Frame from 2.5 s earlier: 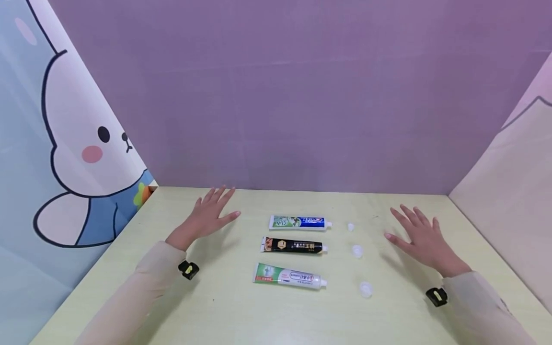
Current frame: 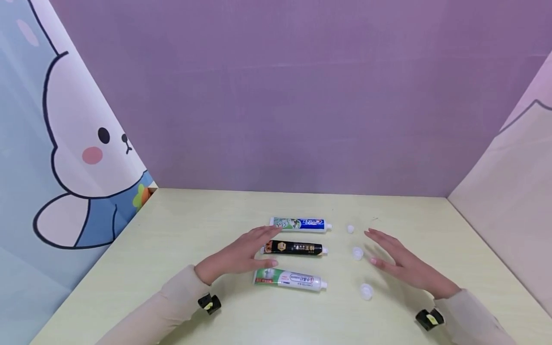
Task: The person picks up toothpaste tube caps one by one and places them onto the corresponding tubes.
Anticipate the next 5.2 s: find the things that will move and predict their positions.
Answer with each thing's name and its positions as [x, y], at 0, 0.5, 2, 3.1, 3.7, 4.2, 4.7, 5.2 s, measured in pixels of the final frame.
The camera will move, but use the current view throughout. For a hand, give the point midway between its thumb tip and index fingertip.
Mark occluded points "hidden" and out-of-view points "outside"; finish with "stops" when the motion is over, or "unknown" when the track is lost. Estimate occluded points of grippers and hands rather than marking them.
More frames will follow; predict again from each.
left hand: [277, 245] [281, 250] [292, 260] [290, 279] [287, 284] stops
right hand: [369, 247] [367, 252] [365, 282] [362, 287] [364, 290] [366, 293] [364, 296] [362, 297]

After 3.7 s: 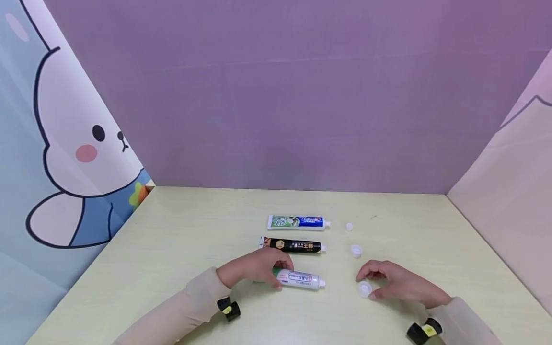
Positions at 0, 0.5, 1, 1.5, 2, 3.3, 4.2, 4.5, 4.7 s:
green and white toothpaste tube: [289, 278] [289, 278] [289, 278] [290, 278] [290, 277] [291, 261] [294, 260] stops
large white toothpaste cap: [365, 288] [365, 289] [363, 292] [363, 292] [362, 288] [352, 260] stops
left hand: [285, 283] [285, 283] [285, 283] [287, 284] [287, 282] [290, 266] [292, 265] stops
right hand: [363, 289] [365, 292] [363, 295] [361, 296] [361, 290] [349, 263] stops

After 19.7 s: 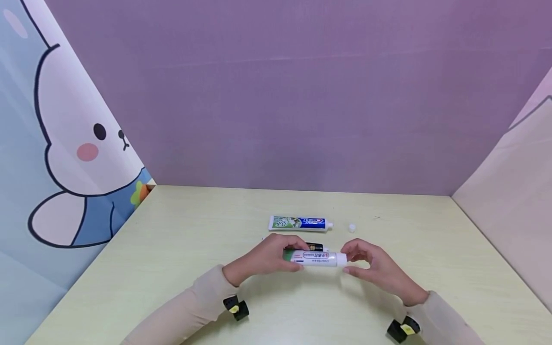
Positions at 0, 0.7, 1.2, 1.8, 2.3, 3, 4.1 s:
right hand: [341, 262] [341, 265] [340, 264] [341, 265] [341, 266] [342, 262] [356, 249]

